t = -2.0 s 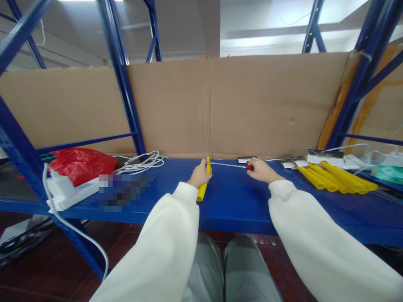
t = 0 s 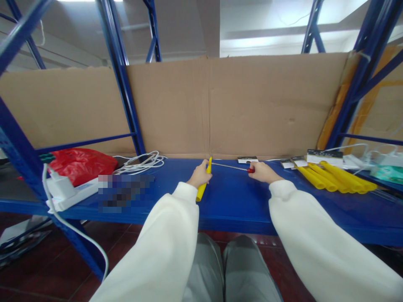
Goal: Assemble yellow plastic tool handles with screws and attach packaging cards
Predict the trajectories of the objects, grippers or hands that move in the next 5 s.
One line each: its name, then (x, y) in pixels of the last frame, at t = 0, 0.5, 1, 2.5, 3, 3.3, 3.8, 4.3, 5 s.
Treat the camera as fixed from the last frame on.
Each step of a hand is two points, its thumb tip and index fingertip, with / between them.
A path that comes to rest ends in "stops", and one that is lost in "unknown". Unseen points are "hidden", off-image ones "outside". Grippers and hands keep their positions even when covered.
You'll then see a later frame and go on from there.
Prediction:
yellow plastic scraper handle: (205, 182) (205, 182) (205, 182) (205, 181) (205, 182) (207, 181) (214, 182) stops
red-handled screwdriver: (241, 169) (241, 170) (241, 170) (240, 177) (239, 178) (236, 177) (241, 175) stops
left hand: (209, 175)/(210, 166) (209, 175)/(210, 165) (208, 175)/(210, 166) (209, 176)/(210, 166) (210, 176)/(212, 166) (212, 177)/(215, 167) (217, 180)/(225, 170) (218, 180)/(226, 170) (216, 179)/(222, 169)
right hand: (250, 173)/(249, 173) (250, 175)/(249, 175) (250, 174)/(248, 174) (250, 179)/(247, 179) (246, 180)/(243, 179) (236, 176)/(233, 171) (226, 171)/(222, 169) (226, 169)/(222, 170) (227, 169)/(225, 172)

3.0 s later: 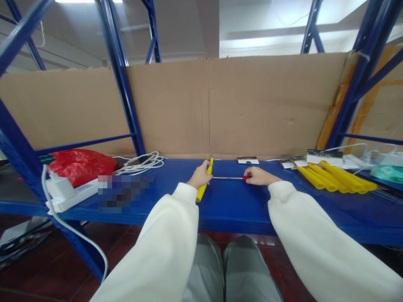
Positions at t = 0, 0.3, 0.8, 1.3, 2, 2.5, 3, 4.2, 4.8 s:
yellow plastic scraper handle: (205, 182) (207, 182) (214, 182) stops
small silver screw: hidden hidden hidden (228, 168) (227, 170) (251, 162) hidden hidden hidden
left hand: (210, 176)/(212, 166) (212, 177)/(215, 167) (217, 181)/(225, 170) (218, 181)/(226, 171) (216, 179)/(222, 169) stops
right hand: (246, 180)/(243, 179) (236, 176)/(233, 171) (226, 171)/(222, 170) (226, 169)/(222, 171) (227, 170)/(225, 173) (250, 162)/(247, 163) (255, 167)/(254, 169) (254, 166)/(252, 167) (258, 170)/(253, 172)

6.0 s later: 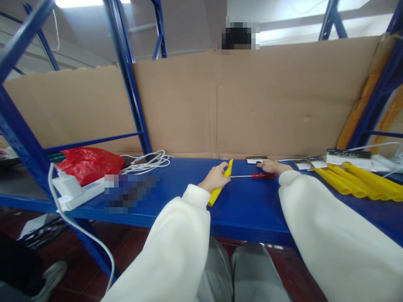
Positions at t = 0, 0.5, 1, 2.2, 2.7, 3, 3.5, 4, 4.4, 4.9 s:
yellow plastic scraper handle: (221, 183) (221, 184) (220, 183) (249, 170) (246, 171) (244, 171) (240, 169) (228, 177) stops
thin metal scraper blade: hidden hidden hidden hidden hidden (259, 163) (257, 163) (276, 165) (276, 170) (276, 170)
small yellow clamp plate: hidden hidden hidden (260, 161) (257, 161) (253, 158) (250, 162) (241, 169) stops
left hand: (228, 179)/(230, 168) (228, 179)/(230, 168) (227, 179)/(230, 168) (255, 162)/(262, 161) (251, 163)/(258, 161) (249, 163)/(254, 160) (245, 160)/(247, 157) (233, 166)/(234, 162) stops

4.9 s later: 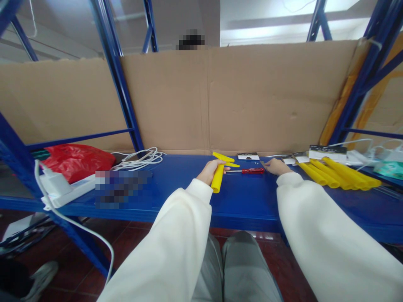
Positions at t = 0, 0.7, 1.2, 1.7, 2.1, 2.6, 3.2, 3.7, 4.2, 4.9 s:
small yellow clamp plate: (232, 164) (233, 165) (233, 164) (233, 163) (246, 159) (244, 164) (242, 165) (241, 164) (241, 164) hidden
right hand: (265, 167)/(263, 166) (266, 167)/(265, 167) (247, 162)/(241, 157) (236, 165)/(230, 162) (247, 159)/(244, 160) (245, 165)/(242, 166) (244, 166)/(239, 170) (244, 166)/(241, 172) (244, 164)/(239, 168) (223, 176)/(219, 168)

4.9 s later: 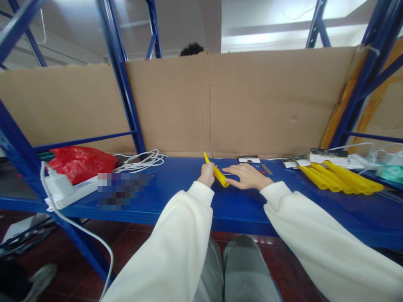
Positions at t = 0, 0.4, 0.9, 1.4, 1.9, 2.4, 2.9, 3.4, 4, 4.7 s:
yellow plastic scraper handle: (217, 170) (217, 167) (219, 165) (211, 166) (210, 165) (224, 165) (231, 163) stops
right hand: (225, 179)/(220, 171) (223, 177)/(222, 172) (224, 174)/(226, 172) (229, 174)/(228, 176) (234, 172)/(232, 173) (252, 175)/(246, 175) (254, 177)/(247, 177) (248, 179)/(246, 177) stops

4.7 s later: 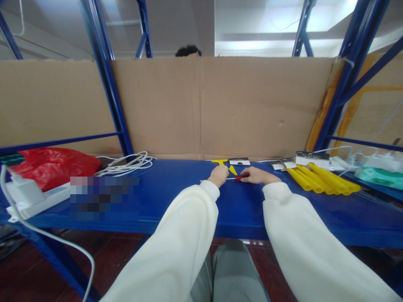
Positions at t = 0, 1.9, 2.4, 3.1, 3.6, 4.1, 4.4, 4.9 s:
red-handled screwdriver: (234, 179) (220, 181) stops
yellow plastic scraper handle: (333, 177) (333, 177) (308, 161) (272, 139) (215, 161) (210, 161) (209, 163) (207, 163)
black and white packaging card: (312, 159) (312, 159) (294, 147) (267, 131) (207, 156) (211, 158) (210, 158) (205, 163)
left hand: (226, 172)/(226, 173) (223, 168)/(226, 166) (201, 164)/(206, 162) (203, 162)/(201, 154) (202, 161)/(204, 158) (208, 170)/(215, 158) (209, 172)/(217, 163) (202, 162)/(207, 156)
right hand: (239, 180)/(238, 179) (286, 167)/(289, 163) unknown

